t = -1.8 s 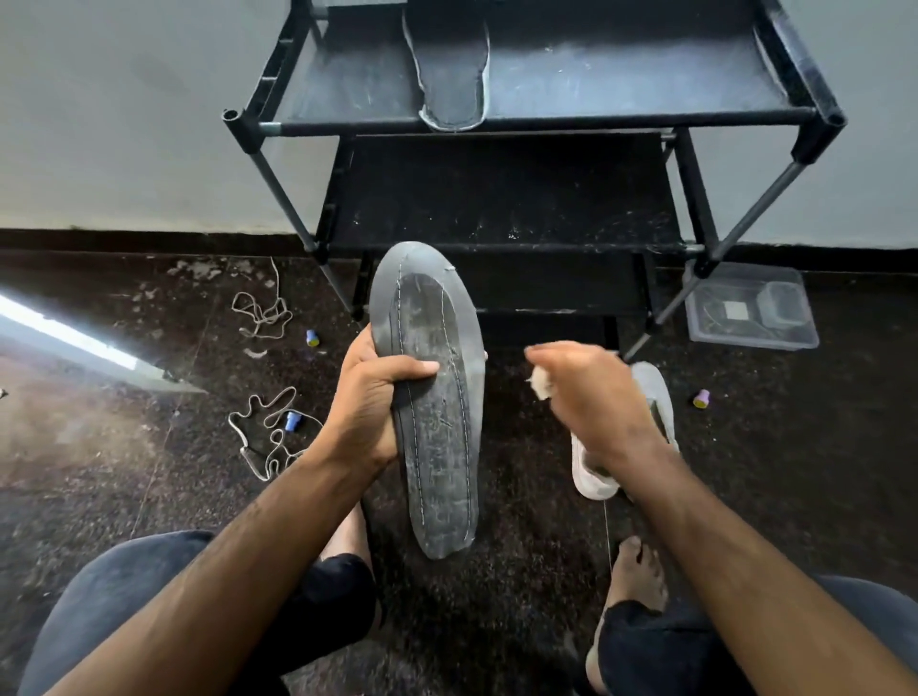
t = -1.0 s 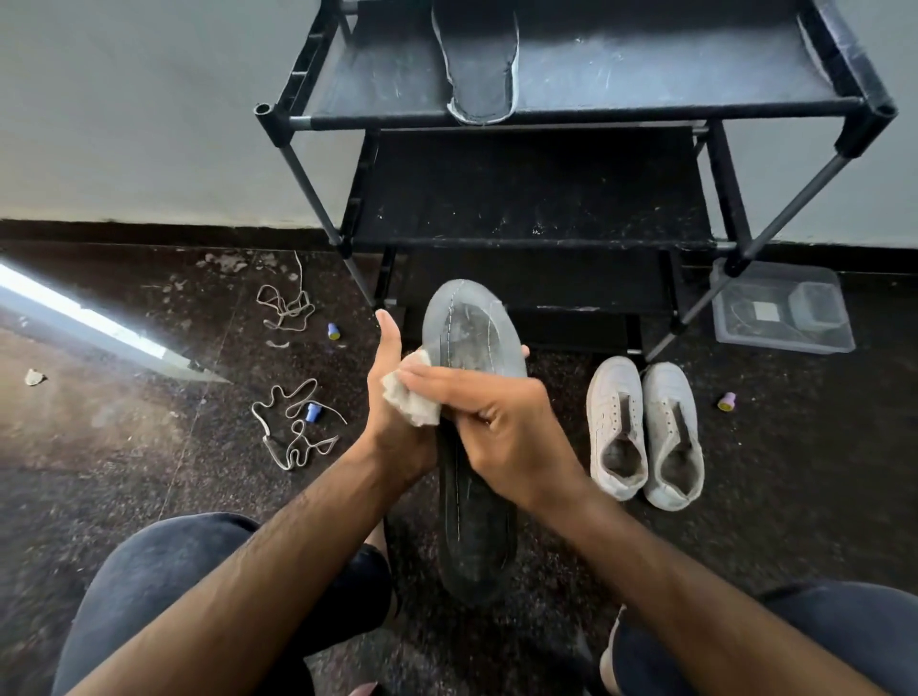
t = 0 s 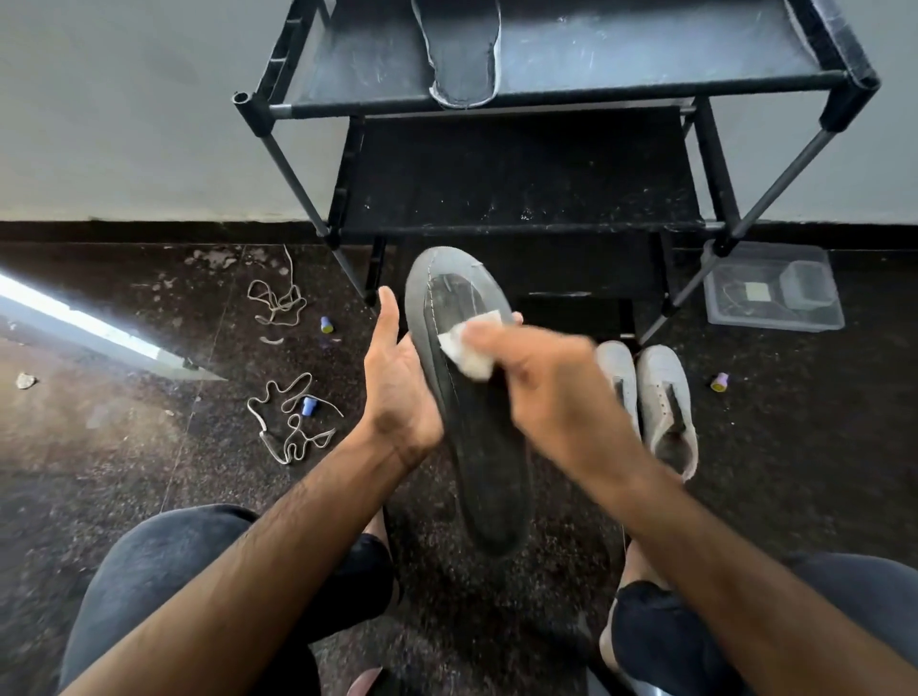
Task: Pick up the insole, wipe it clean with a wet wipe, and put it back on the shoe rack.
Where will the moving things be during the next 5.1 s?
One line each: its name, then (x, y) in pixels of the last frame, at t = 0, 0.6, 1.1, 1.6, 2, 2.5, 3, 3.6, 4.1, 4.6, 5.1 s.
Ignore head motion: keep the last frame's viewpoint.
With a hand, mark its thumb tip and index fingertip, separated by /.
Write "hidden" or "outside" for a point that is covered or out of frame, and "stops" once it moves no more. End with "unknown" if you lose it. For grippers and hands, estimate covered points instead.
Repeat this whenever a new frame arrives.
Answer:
black insole with grey underside: (473, 399) (463, 374) (456, 367) (449, 370) (440, 361) (445, 367) (444, 349) (417, 307) (412, 297) (422, 308) (426, 314)
white wet wipe: (470, 346) (466, 343) (478, 325) (483, 316) (527, 331) (525, 341) (514, 377) (460, 346) (476, 337) (460, 345) (453, 354)
left hand: (393, 292)/(486, 306) (410, 300)/(472, 301) (405, 296)/(471, 297) (388, 295)/(449, 299) (379, 292)/(448, 297) (380, 295)/(446, 304) (423, 294)/(463, 303) (420, 305)/(483, 312) (413, 305)/(472, 312) (417, 312)/(469, 303) (415, 314)/(482, 317)
right hand: (507, 358)/(473, 324) (509, 356)/(472, 322) (514, 340)/(483, 312) (518, 333)/(488, 297) (560, 328)/(530, 299) (562, 347)/(525, 320) (488, 368)/(483, 366) (480, 361)/(464, 339) (490, 375)/(462, 342) (479, 391)/(445, 361) (481, 386)/(446, 357)

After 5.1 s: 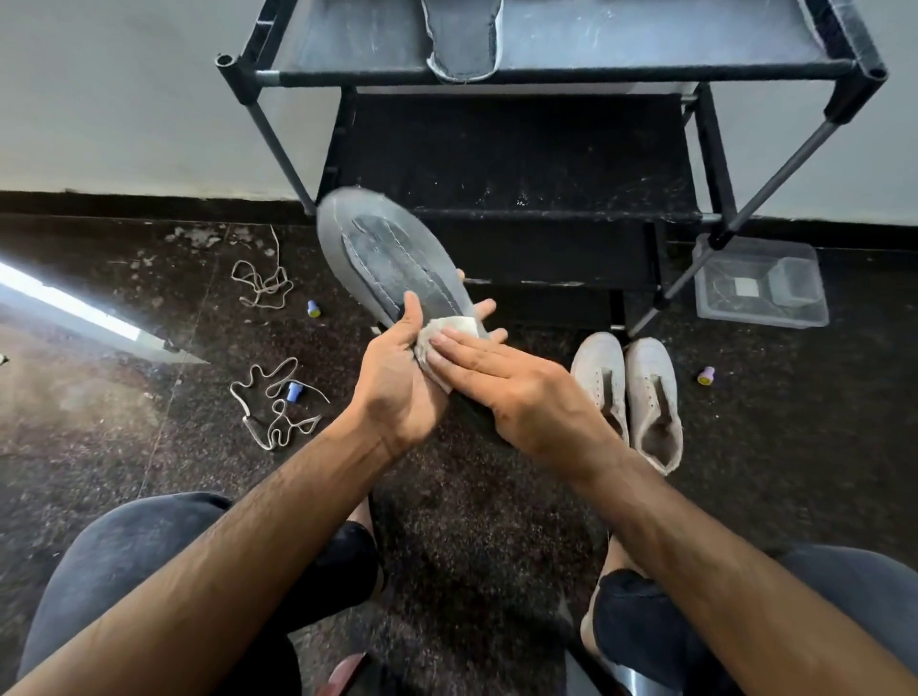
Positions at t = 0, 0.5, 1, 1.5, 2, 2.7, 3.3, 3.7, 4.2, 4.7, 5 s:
black insole with grey underside: (419, 299) (425, 298) (418, 327) (399, 241) (397, 242) (388, 248) (372, 255) (366, 255) (349, 256) (354, 245) (356, 262)
white wet wipe: (446, 340) (454, 332) (490, 322) (446, 343) (455, 337) (449, 329) (430, 339) (503, 326) (412, 472) (445, 339) (490, 400)
left hand: (407, 298)/(476, 303) (424, 297)/(487, 309) (414, 302)/(459, 309) (411, 300)/(435, 284) (413, 298)/(437, 284) (392, 283)/(434, 286) (372, 277)/(421, 273) (369, 278)/(409, 265) (346, 271)/(386, 259) (358, 270)/(407, 265) (348, 269)/(390, 258)
right hand: (473, 374)/(439, 343) (483, 361)/(455, 326) (534, 324)/(505, 291) (470, 378)/(440, 346) (478, 385)/(443, 349) (488, 369)/(441, 341) (475, 362)/(432, 334) (551, 336)/(514, 302) (463, 472)/(416, 467) (478, 380)/(449, 339) (518, 396)/(478, 380)

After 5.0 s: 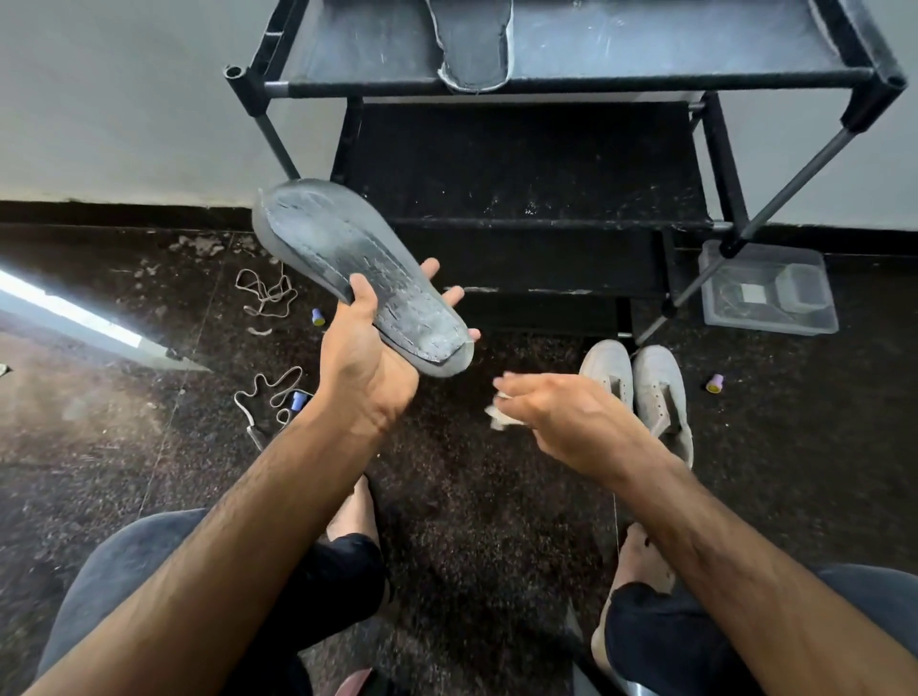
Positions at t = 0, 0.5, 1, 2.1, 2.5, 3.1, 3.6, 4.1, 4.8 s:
black insole with grey underside: (366, 274) (417, 260) (335, 150) (350, 28) (342, 13) stops
black insole with grey underside: (472, 29) (472, 29) (472, 29) (472, 29) (472, 29) (475, 27) (533, 252) (521, 440) (520, 485)
white wet wipe: (502, 413) (491, 303) (417, 150) outside outside outside (669, 153) (597, 417) (510, 315)
left hand: (358, 282)/(399, 269) (448, 300)/(455, 269) (279, 146)/(397, 180) (309, 39)/outside outside (482, 15)/outside (519, 268)/(516, 241) (509, 411)/(525, 396) (525, 421)/(520, 336)
right hand: (530, 409)/(489, 393) (518, 316)/(486, 289) (432, 143)/(399, 135) outside outside outside (684, 149)/(665, 127) (608, 409)/(586, 398) (546, 332)/(530, 302)

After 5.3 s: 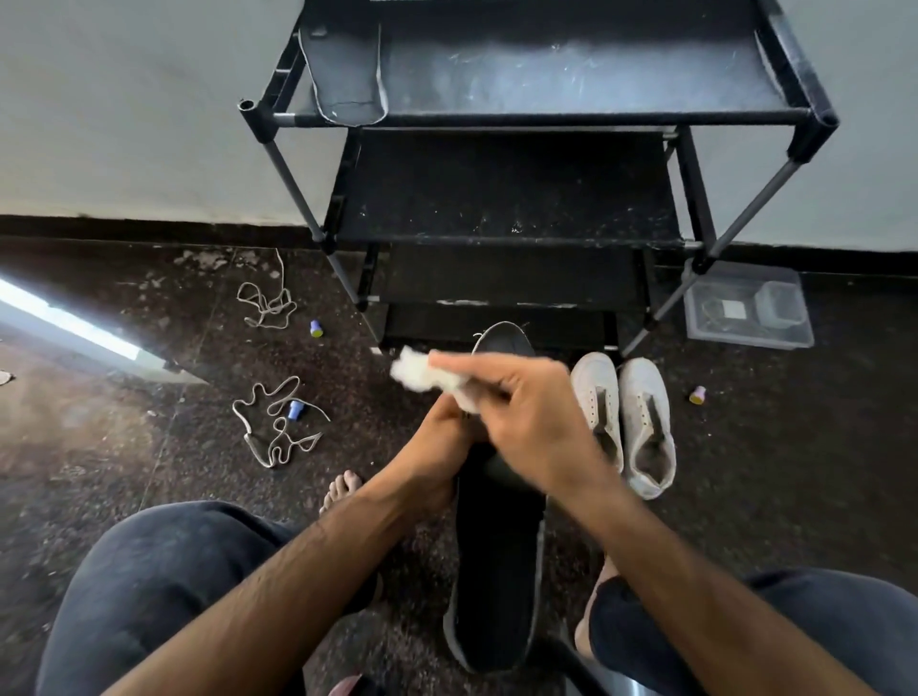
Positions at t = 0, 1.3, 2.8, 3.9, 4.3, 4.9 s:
black insole with grey underside: (501, 495) (475, 459) (497, 456) (462, 404) (474, 410) (491, 417)
white wet wipe: (427, 375) (553, 364) (522, 327) (534, 344) (498, 358) (480, 373)
left hand: (496, 420)/(515, 393) (483, 403)/(490, 349) (503, 435)/(503, 357) (465, 382)/(463, 343) (473, 393)/(473, 340) (490, 438)/(505, 370)
right hand: (467, 377)/(441, 351) (594, 368)/(553, 343) (549, 336)/(530, 307) (577, 358)/(548, 325) (528, 383)/(505, 370) (499, 389)/(484, 383)

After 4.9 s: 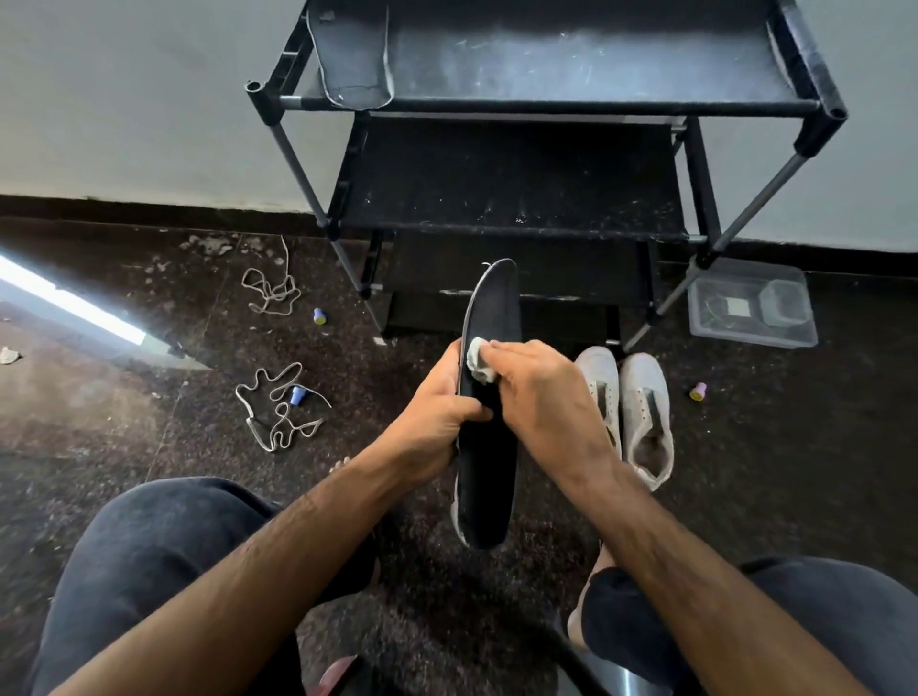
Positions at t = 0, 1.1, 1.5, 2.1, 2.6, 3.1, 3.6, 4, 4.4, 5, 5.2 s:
black insole with grey underside: (489, 402) (479, 382) (455, 354) (455, 350) (458, 347) (453, 343) (451, 322) (439, 312) (431, 309) (417, 302) (416, 312)
white wet wipe: (479, 359) (469, 352) (538, 341) (508, 323) (495, 337) (478, 353) (445, 371) (495, 327) (441, 407) (534, 381) (516, 326)
left hand: (487, 423)/(505, 357) (446, 337)/(495, 347) (419, 321)/(452, 324) (414, 322)/(453, 320) (414, 322)/(464, 326) (408, 314)/(463, 331) (435, 323)/(449, 309) (419, 317)/(438, 296) (413, 309)/(426, 299) (421, 319)/(436, 303) (418, 323)/(417, 301)
right hand: (497, 375)/(483, 369) (494, 368)/(475, 349) (576, 340)/(555, 326) (549, 344)/(530, 309) (523, 356)/(508, 318) (507, 367)/(485, 334) (470, 412)/(442, 377) (541, 345)/(523, 301) (471, 413)/(435, 381) (572, 382)/(533, 353) (559, 338)/(537, 299)

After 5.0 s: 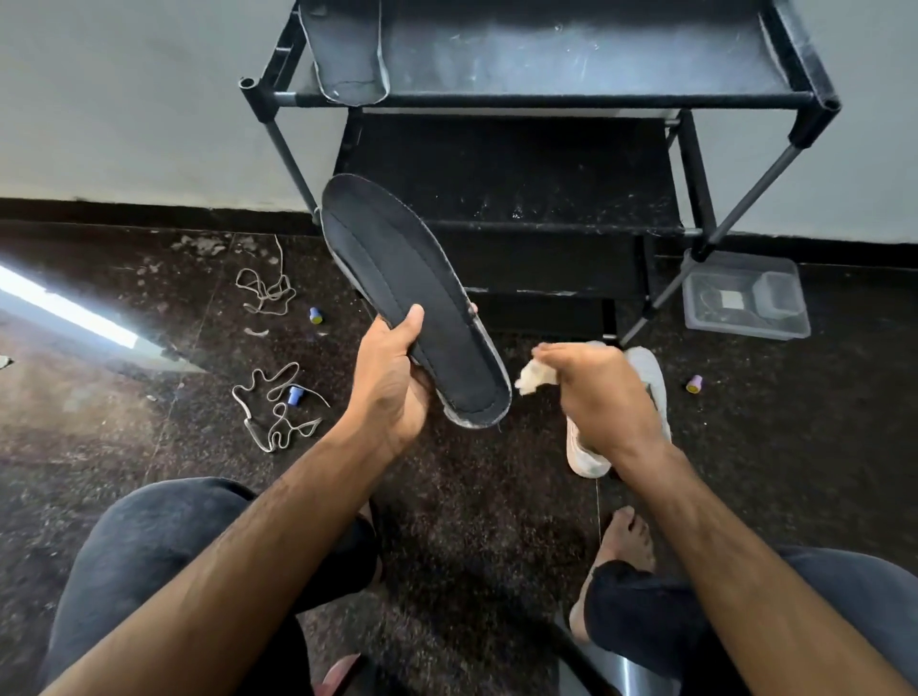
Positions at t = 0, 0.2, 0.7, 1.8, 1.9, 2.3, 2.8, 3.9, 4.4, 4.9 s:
black insole with grey underside: (417, 299) (416, 308) (393, 277) (433, 296) (425, 287) (444, 299) (507, 348) (485, 417) (481, 415) (482, 434)
white wet wipe: (535, 376) (518, 321) (447, 423) (463, 353) (465, 355) (537, 329) (535, 326) (463, 338) (575, 294) (504, 318)
left hand: (422, 315)/(436, 299) (418, 319)/(417, 298) (407, 322)/(413, 294) (438, 340)/(453, 320) (435, 344)/(449, 320) (437, 340)/(454, 321) (494, 364)/(499, 318) (490, 382)/(493, 318) (487, 377)/(482, 314) (493, 406)/(508, 326)
right hand: (573, 376)/(534, 348) (561, 332)/(538, 294) (468, 428)/(437, 427) (498, 383)/(468, 351) (511, 385)/(471, 360) (562, 331)/(542, 312) (548, 325)/(528, 309) (496, 369)/(471, 330) (603, 300)/(583, 267) (520, 335)/(499, 307)

